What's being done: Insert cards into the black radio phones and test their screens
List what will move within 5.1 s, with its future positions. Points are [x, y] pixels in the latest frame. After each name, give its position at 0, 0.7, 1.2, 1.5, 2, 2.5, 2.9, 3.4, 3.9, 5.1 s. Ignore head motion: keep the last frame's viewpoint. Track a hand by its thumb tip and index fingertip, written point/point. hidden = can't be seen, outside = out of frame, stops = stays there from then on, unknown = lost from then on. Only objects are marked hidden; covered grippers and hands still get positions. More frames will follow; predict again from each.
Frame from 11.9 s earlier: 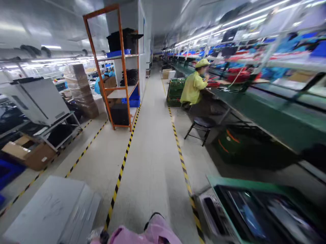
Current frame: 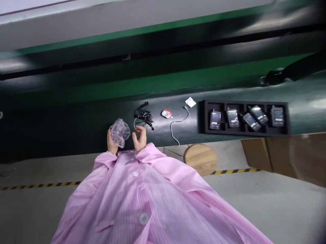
clear plastic bag: hidden [132, 135] [132, 131] [130, 131] [131, 128] stops
flat black battery: hidden hidden hidden hidden hidden [167, 134] [218, 126] [249, 117] [236, 123] [228, 123]
black radio phone: [215, 120] [215, 120] [215, 120] [215, 120] [215, 120] [215, 120] [215, 120] [215, 120] [215, 113] [258, 114]
right hand: [129, 133]/[130, 129] [136, 139]/[138, 135] [139, 136]/[140, 132] [139, 136]/[138, 129] [140, 137]/[139, 132] [163, 132]/[160, 133] [206, 129]/[200, 123] [238, 128]/[239, 119] [220, 114]/[225, 109] [306, 106]/[270, 108]

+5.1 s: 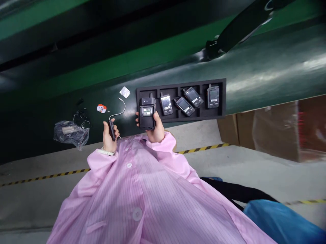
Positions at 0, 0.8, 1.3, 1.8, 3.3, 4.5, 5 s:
flat black battery: [112, 129] [100, 123] [102, 125] stops
black radio phone: [147, 114] [152, 132] [143, 135] [142, 135] [136, 133] [132, 130] [135, 130]
left hand: [106, 121]/[114, 120] [107, 124]/[95, 119] unknown
right hand: [155, 112]/[146, 111] [169, 133]/[149, 125] [151, 133]/[142, 131] [137, 136]/[139, 136] [131, 137]/[132, 132] [128, 130]/[131, 129] [128, 132]/[131, 130]

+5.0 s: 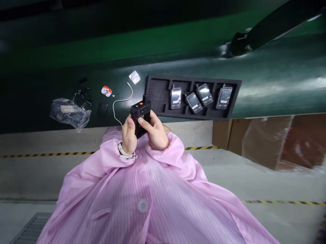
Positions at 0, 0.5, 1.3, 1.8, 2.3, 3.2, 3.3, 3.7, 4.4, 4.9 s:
black radio phone: [142, 118] [153, 114] [145, 132] [106, 166] [87, 215] [84, 234] [82, 234] [142, 139] [150, 106] [150, 106]
black foam tray: [192, 98] [192, 98] [192, 98] [192, 98] [192, 98] [192, 98] [192, 98] [192, 98] [183, 104] [183, 108]
left hand: [129, 119]/[141, 111] [145, 124]/[153, 111] [135, 140]/[144, 125] [93, 155]/[113, 147] [71, 189]/[98, 180] [65, 199]/[96, 201] [65, 199]/[97, 197] [128, 133]/[132, 125] [142, 116]/[138, 110] [140, 121]/[137, 116]
right hand: [138, 118]/[140, 117] [149, 120]/[149, 119] [142, 135]/[143, 132] [118, 168]/[123, 154] [108, 203]/[95, 209] [110, 216]/[95, 241] [109, 214]/[98, 243] [144, 140]/[143, 137] [160, 114]/[162, 111] [212, 116]/[227, 108]

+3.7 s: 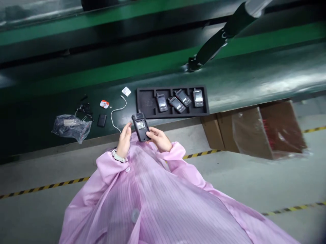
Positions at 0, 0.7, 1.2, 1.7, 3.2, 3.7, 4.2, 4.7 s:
black radio phone: [142, 128] [144, 111] stops
black foam tray: [172, 102] [172, 106] [173, 111] [175, 108] stops
tiny SIM card: [111, 108] [111, 108] [111, 108] [111, 108] hidden hidden [157, 108] [156, 104]
left hand: [129, 126]/[132, 122] [140, 120]/[135, 117] [138, 126]/[135, 123] [138, 121]/[133, 118] [111, 110]/[110, 111] [111, 110]/[110, 108] [160, 107]/[155, 105] [150, 114]/[142, 105]
right hand: [144, 129]/[143, 131] [154, 116]/[155, 114] [197, 112]/[206, 104] [199, 115]/[209, 108] unknown

